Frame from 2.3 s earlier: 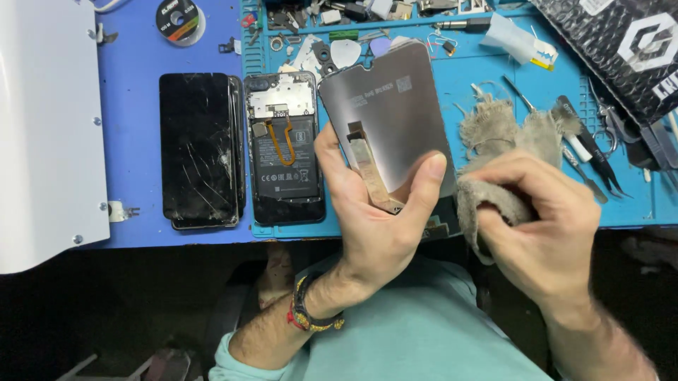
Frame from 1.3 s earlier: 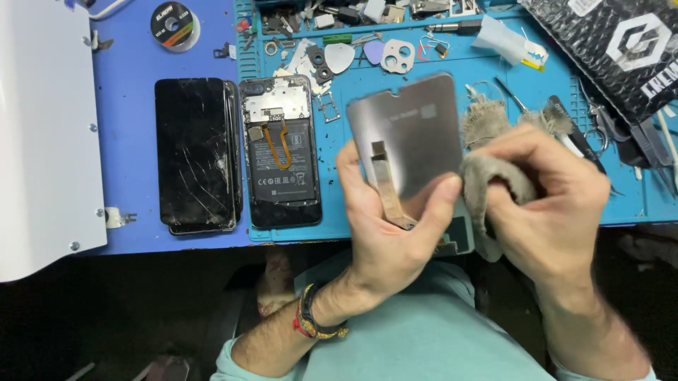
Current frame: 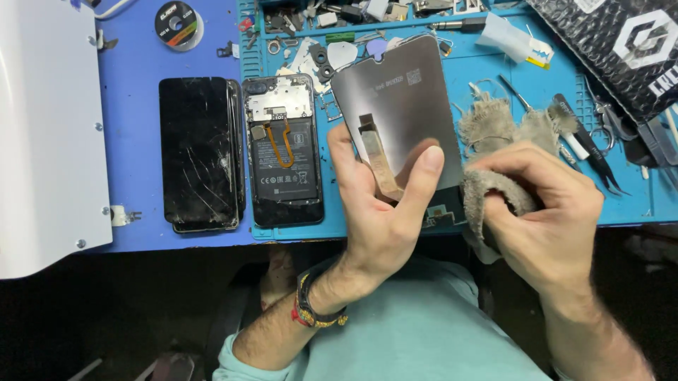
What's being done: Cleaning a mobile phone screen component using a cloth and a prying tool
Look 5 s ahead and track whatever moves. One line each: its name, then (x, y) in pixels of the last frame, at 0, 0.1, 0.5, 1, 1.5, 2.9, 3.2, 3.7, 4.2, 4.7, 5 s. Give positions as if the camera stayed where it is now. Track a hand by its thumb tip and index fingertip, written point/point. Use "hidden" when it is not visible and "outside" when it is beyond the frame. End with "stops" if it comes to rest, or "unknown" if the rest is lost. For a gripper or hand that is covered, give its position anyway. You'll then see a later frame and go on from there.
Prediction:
phone screen panel with silver back: (408, 142) (410, 148) (407, 163) (425, 184) (442, 200) (410, 185) (416, 192) (406, 176) (431, 198) (428, 203) (439, 245)
gray cleaning cloth: (492, 203) (498, 208) (489, 215) (497, 195) (516, 166) (476, 185) (482, 175) (476, 191) (499, 181) (500, 206) (510, 201)
left hand: (430, 156)/(381, 127) (426, 149)/(392, 124) (424, 140)/(376, 102) (451, 161)/(400, 124) (466, 181)/(416, 131) (435, 162)/(382, 125) (438, 168)/(384, 129) (434, 159)/(384, 119) (455, 176)/(408, 138) (462, 187)/(415, 147) (463, 213)/(437, 186)
right hand: (499, 192)/(476, 178) (504, 194)/(480, 180) (489, 198)/(474, 190) (505, 176)/(489, 168) (527, 158)/(506, 143) (484, 167)/(469, 157) (486, 164)/(470, 153) (481, 170)/(470, 159) (503, 164)/(486, 152) (507, 188)/(493, 175) (515, 183)/(498, 174)

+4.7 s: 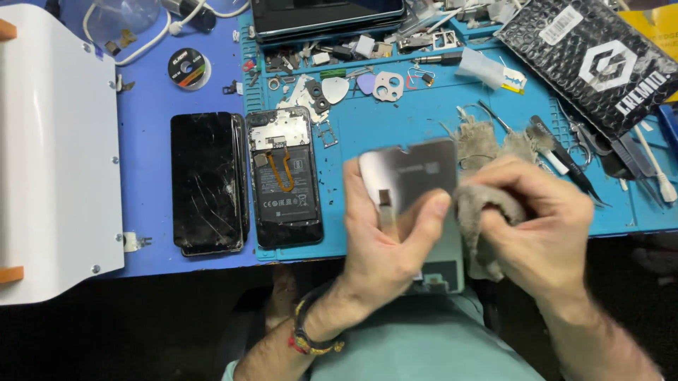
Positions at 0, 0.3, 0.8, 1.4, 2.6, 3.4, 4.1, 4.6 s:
phone screen panel with silver back: (414, 218) (428, 258) (409, 291) (400, 305) (398, 320) (398, 320) (404, 316) (410, 315)
gray cleaning cloth: (483, 218) (494, 213) (488, 237) (463, 225) (446, 233) (436, 235) (425, 236) (430, 235)
left hand: (444, 202)/(400, 167) (447, 226)/(422, 202) (434, 241)/(397, 260) (424, 243)/(437, 270) (425, 261)/(393, 297) (423, 263)/(415, 298) (433, 266)/(434, 298) (434, 268)/(434, 289)
right hand: (489, 201)/(474, 190) (497, 196)/(481, 188) (496, 231)/(469, 229) (452, 222)/(440, 223) (437, 233)/(425, 234) (429, 236)/(419, 236) (421, 237)/(413, 237) (420, 238)/(410, 236)

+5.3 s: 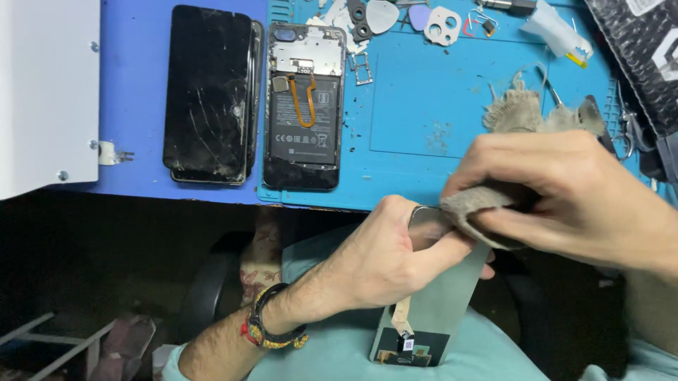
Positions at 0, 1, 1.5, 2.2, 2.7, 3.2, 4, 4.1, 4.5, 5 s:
gray cleaning cloth: (480, 207) (461, 208) (461, 208) (485, 209) (481, 205) (469, 209) (457, 211) (485, 208) (469, 207) (478, 211)
left hand: (476, 245)/(470, 269) (480, 249)/(466, 263) (471, 250)/(449, 261) (475, 244)/(441, 270) (465, 240)/(435, 264) (477, 242)/(465, 266) (481, 255)/(454, 266) (475, 242)/(445, 266) (470, 250)/(470, 268) (470, 243)/(464, 266)
right hand: (466, 208)/(453, 203) (453, 206)/(445, 199) (450, 210)/(441, 201) (463, 207)/(454, 203) (461, 206)/(450, 206) (458, 208)/(450, 206) (451, 207)/(443, 204) (466, 210)/(455, 207) (459, 207)/(449, 205) (459, 207)/(448, 207)

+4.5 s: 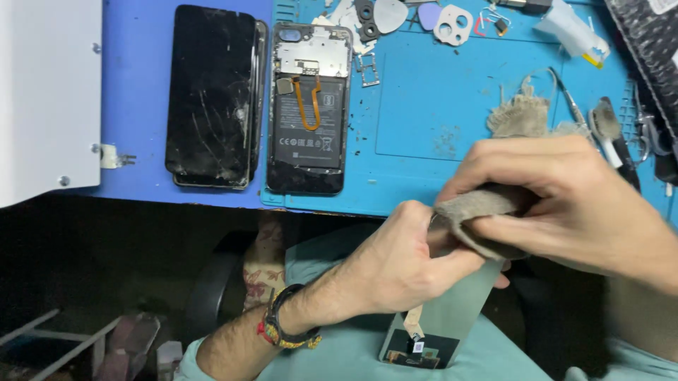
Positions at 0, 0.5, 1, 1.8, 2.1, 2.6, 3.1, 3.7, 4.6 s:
gray cleaning cloth: (477, 212) (486, 216) (500, 217) (497, 218) (507, 216) (514, 218) (524, 216) (478, 219) (492, 226)
left hand: (478, 256)/(477, 274) (477, 249)/(471, 272) (476, 250)/(442, 274) (484, 247)/(439, 274) (480, 243)/(449, 276) (479, 243)/(453, 278) (476, 241)/(478, 271) (479, 249)/(447, 267) (473, 247)/(421, 264)
right hand: (466, 212)/(456, 210) (466, 212)/(454, 212) (479, 217)/(467, 216) (484, 218)/(471, 214) (497, 213)/(475, 217) (502, 215)/(479, 218) (505, 216)/(485, 219) (465, 214)/(454, 215) (467, 222)/(457, 217)

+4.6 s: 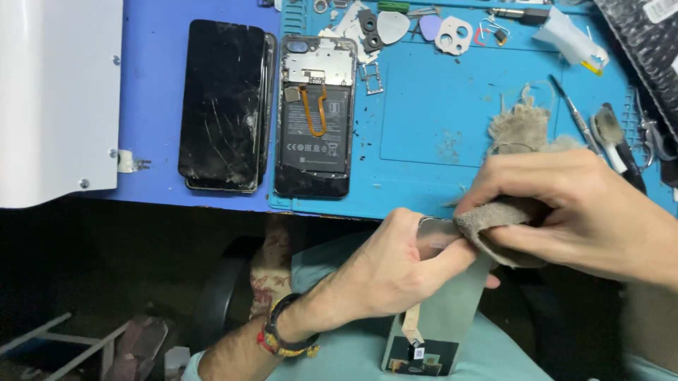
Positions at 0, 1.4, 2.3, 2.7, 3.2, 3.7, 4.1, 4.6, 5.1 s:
phone screen panel with silver back: (438, 298) (476, 86) (457, 68) (444, 53) (484, 66) (474, 46) (465, 45) (472, 59) (466, 65)
gray cleaning cloth: (496, 223) (517, 189) (527, 185) (502, 193) (514, 198) (517, 201) (518, 194) (523, 180) (518, 172)
left hand: (477, 245)/(424, 261) (548, 105)/(540, 82) (509, 73)/(486, 56) (472, 57)/(428, 29) (505, 69)/(495, 71) (500, 54)/(467, 103) (497, 56)/(480, 72) (500, 68)/(481, 80) (494, 73)/(482, 75)
right hand: (470, 219)/(461, 214) (551, 142)/(561, 139) (537, 144)/(532, 136) (519, 182)/(502, 155) (528, 181)/(507, 163) (532, 184)/(514, 165) (533, 172)/(518, 156) (529, 159)/(523, 145) (529, 152)/(517, 131)

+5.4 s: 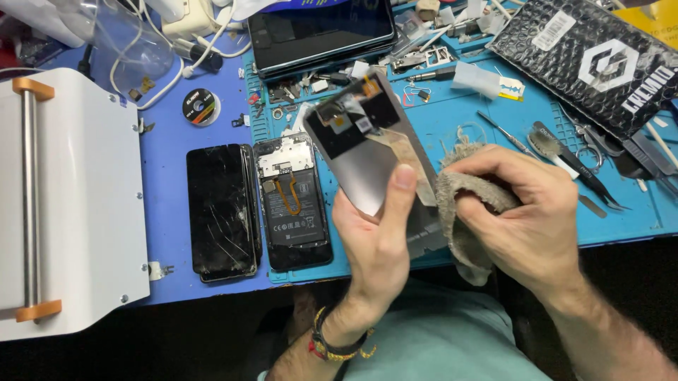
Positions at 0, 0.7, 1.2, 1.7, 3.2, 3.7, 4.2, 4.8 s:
phone screen panel with silver back: (381, 165) (353, 153) (383, 168) (349, 153) (351, 164) (368, 172) (343, 159) (328, 154)
gray cleaning cloth: (464, 218) (455, 226) (473, 217) (469, 223) (456, 218) (463, 214) (457, 227) (466, 254)
left hand: (400, 167)/(401, 169) (377, 158)/(379, 157) (404, 169)/(400, 164) (377, 157)/(386, 155) (371, 168)/(375, 173) (390, 173)/(394, 165) (374, 162)/(379, 157) (350, 154)/(351, 145)
right hand: (468, 197)/(450, 185) (456, 208)/(443, 198) (472, 193)/(457, 186) (480, 196)/(463, 182) (460, 198)/(441, 187) (465, 193)/(447, 183) (459, 201)/(447, 193) (459, 238)/(451, 229)

